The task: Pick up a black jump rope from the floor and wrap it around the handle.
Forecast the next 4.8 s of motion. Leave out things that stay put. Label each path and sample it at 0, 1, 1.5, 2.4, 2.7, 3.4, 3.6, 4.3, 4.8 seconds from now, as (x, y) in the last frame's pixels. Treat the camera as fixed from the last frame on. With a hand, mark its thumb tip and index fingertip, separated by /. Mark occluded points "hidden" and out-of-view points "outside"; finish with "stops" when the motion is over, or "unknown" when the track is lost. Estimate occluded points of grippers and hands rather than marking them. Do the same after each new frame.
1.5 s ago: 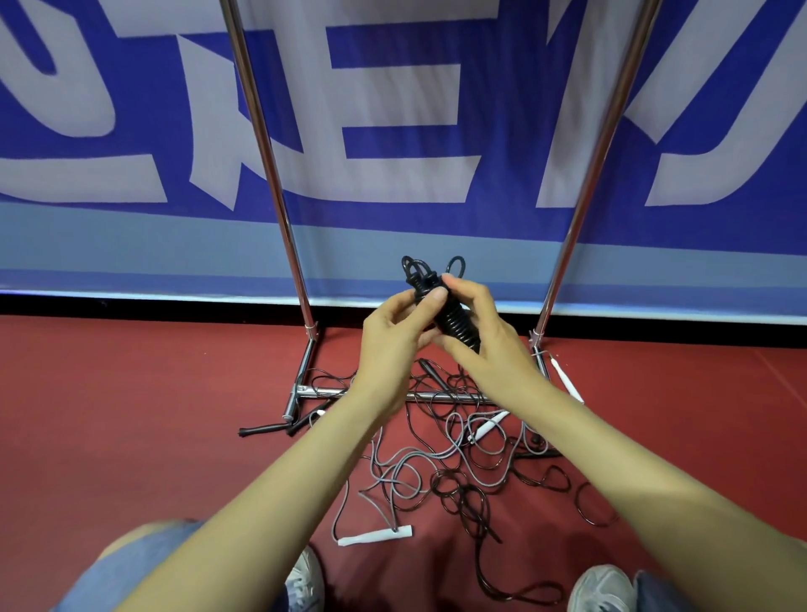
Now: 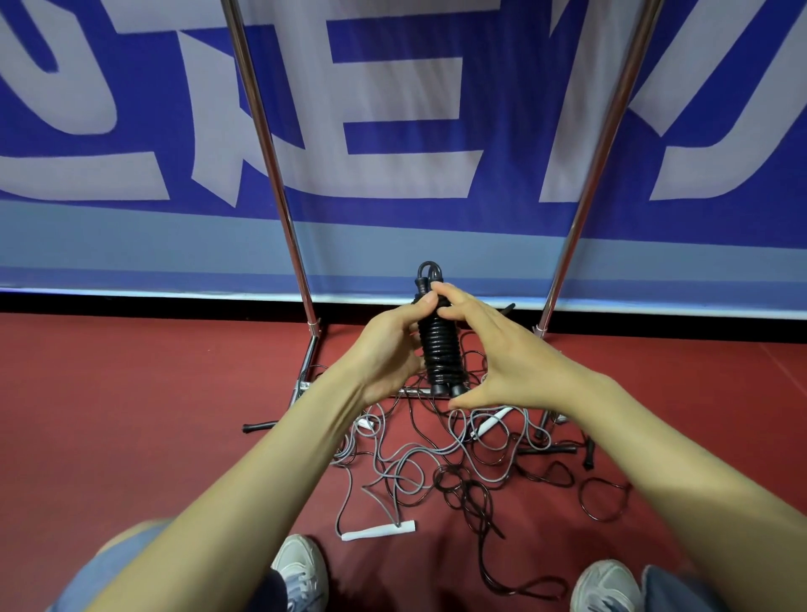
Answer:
black jump rope wrapped around its handles: (439, 341) (441, 338) (444, 347) (450, 350) (453, 358) (450, 371) (451, 375) (439, 369) (446, 375)
left hand: (436, 297)/(456, 303) (449, 304)/(449, 279) (454, 310)/(461, 282) (457, 310)/(463, 283) (463, 322)/(471, 294) (466, 343)/(484, 310) (465, 341)/(483, 311) (473, 342)/(471, 330) (470, 344)/(479, 316)
right hand: (447, 408)/(433, 283) (507, 277)/(474, 262) (489, 284)/(480, 279) (488, 293)/(486, 272) (489, 298)/(484, 285) (500, 340)/(483, 306) (499, 346)/(490, 313) (481, 305)/(483, 308) (507, 283)/(509, 284)

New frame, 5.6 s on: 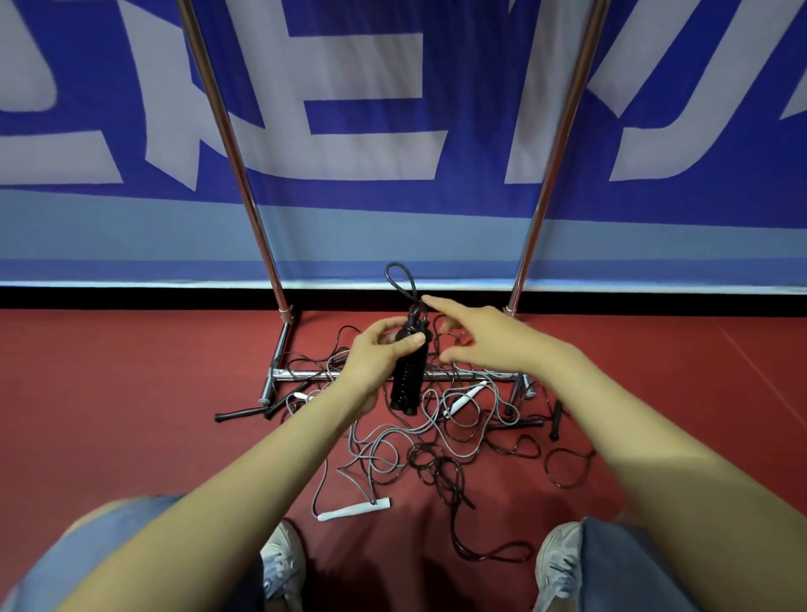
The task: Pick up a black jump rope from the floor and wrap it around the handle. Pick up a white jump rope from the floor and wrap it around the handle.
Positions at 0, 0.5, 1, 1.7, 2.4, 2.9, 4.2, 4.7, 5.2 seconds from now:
black jump rope wrapped around its handles: (409, 363) (359, 325) (274, 420) (263, 470) (262, 475) stops
white-handled jump rope with gray cord: (485, 382) (485, 382) (485, 382) (485, 382) (485, 382) (429, 388) (435, 359) (417, 304) (411, 284)
left hand: (423, 339)/(414, 323) (356, 310)/(357, 291) (270, 401)/(262, 398) (262, 445)/(249, 435) (411, 396)/(410, 378) (398, 441)/(400, 427) (438, 360)/(437, 362) (402, 349)/(401, 337) (422, 303)/(431, 320)
right hand: (439, 357)/(423, 296) (359, 348)/(357, 269) (270, 427)/(280, 384) (273, 468)/(280, 429) (455, 395)/(460, 378) (444, 432)/(445, 422) (444, 359)/(445, 362) (463, 314)/(462, 307) (442, 344)/(422, 323)

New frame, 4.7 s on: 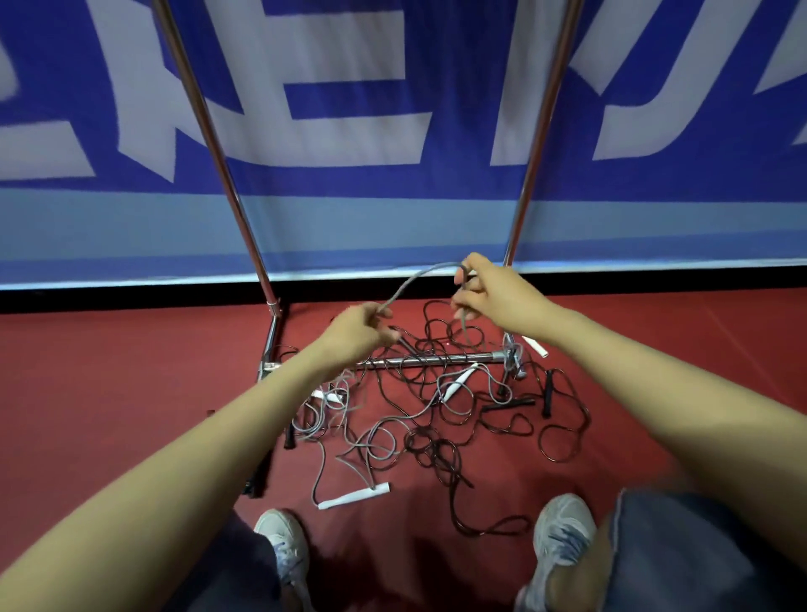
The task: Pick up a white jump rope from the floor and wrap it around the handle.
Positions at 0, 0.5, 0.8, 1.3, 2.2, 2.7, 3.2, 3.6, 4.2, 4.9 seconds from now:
white-handled jump rope with gray cord: (422, 273) (407, 279) (388, 258) (436, 279) (417, 248) (415, 275) (376, 256) (431, 281) (399, 253) (408, 250)
left hand: (398, 332)/(396, 321) (415, 285)/(425, 302) (386, 244)/(395, 258) (435, 303)/(447, 300) (388, 289)/(385, 298) (414, 276)/(416, 287) (369, 241)/(379, 249) (422, 293)/(414, 306) (384, 250)/(390, 256) (365, 260)/(370, 268)
right hand: (456, 295)/(455, 288) (436, 327)/(415, 306) (456, 361)/(459, 366) (439, 285)/(445, 283) (474, 301)/(471, 306) (422, 336)/(427, 331) (475, 349)/(472, 356) (446, 297)/(460, 300) (452, 334)/(456, 328) (476, 288)/(473, 292)

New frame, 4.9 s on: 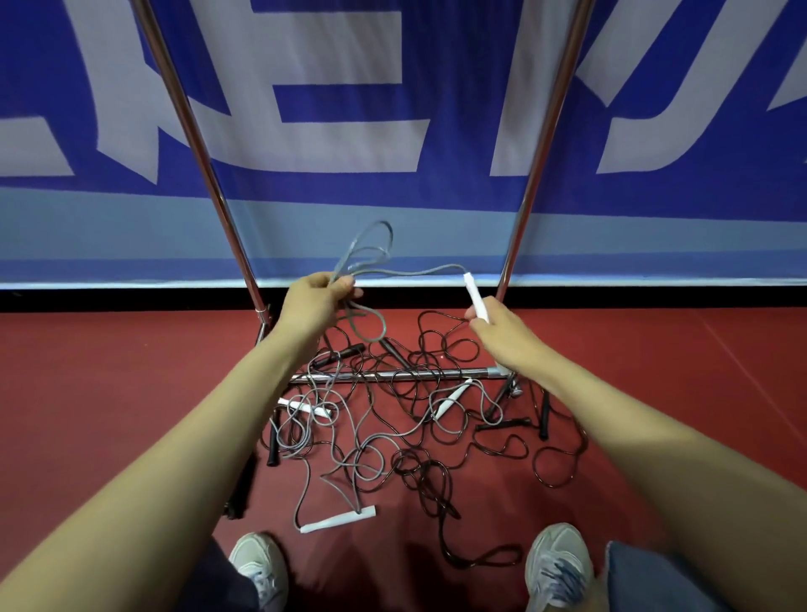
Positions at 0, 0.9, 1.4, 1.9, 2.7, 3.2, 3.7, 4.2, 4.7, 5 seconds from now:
white-handled jump rope with gray cord: (397, 271) (457, 292) (432, 294) (454, 277) (445, 311) (460, 274) (456, 264) (422, 295) (446, 283) (441, 301)
left hand: (352, 279)/(357, 287) (398, 402)/(397, 396) (400, 347)/(391, 348) (347, 390)/(343, 379) (356, 332)/(352, 334) (363, 372)/(365, 367) (405, 370)/(397, 377) (410, 303)/(402, 302) (377, 377)/(378, 373) (359, 343)/(350, 344)
right hand: (471, 311)/(468, 314) (454, 294)/(463, 302) (423, 306)/(422, 292) (457, 285)/(456, 280) (451, 331)/(450, 316) (454, 286)/(453, 273) (440, 265)/(440, 249) (415, 321)/(409, 314) (429, 294)/(432, 284) (435, 321)/(432, 295)

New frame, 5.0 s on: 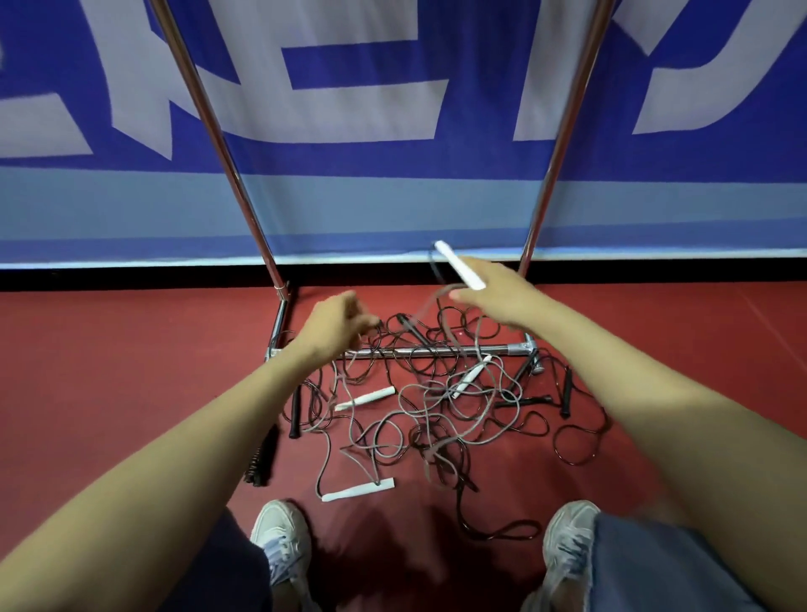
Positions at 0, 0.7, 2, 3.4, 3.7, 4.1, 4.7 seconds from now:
white-handled jump rope with gray cord: (459, 275) (426, 305) (425, 370) (417, 299) (422, 300) (436, 297) (451, 241)
left hand: (375, 319)/(365, 320) (393, 330)/(385, 329) (345, 384)/(345, 394) (381, 269)/(374, 265) (393, 267)/(394, 263) (366, 220)/(384, 268) (387, 257)/(398, 271)
right hand: (452, 296)/(450, 269) (423, 328)/(423, 323) (429, 376)/(432, 364) (409, 285)/(403, 289) (399, 299)/(389, 276) (424, 306)/(394, 273) (477, 256)/(438, 210)

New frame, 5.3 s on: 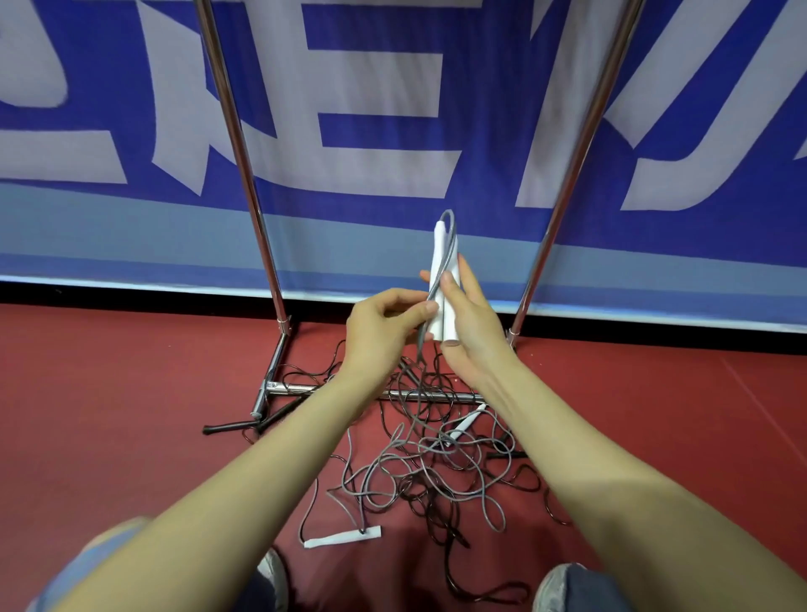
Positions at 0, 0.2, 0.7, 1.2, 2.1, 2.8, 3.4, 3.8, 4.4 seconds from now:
white-handled jump rope with gray cord: (444, 284) (446, 286) (423, 291) (421, 302) (435, 302) (424, 284) (407, 281) (466, 238) (412, 317)
left hand: (433, 308)/(434, 303) (435, 312)/(440, 301) (394, 261)/(399, 262) (376, 277)/(383, 277) (424, 277)/(427, 274) (428, 273)/(423, 266) (403, 248)/(401, 242) (420, 311)/(424, 332) (364, 332)/(382, 325)
right hand: (439, 275)/(445, 249) (426, 284)/(445, 253) (420, 316)/(419, 255) (437, 331)/(421, 260) (419, 328)/(425, 256) (416, 324)/(425, 312) (414, 318)/(406, 271) (465, 269)/(461, 247) (440, 353)/(416, 324)

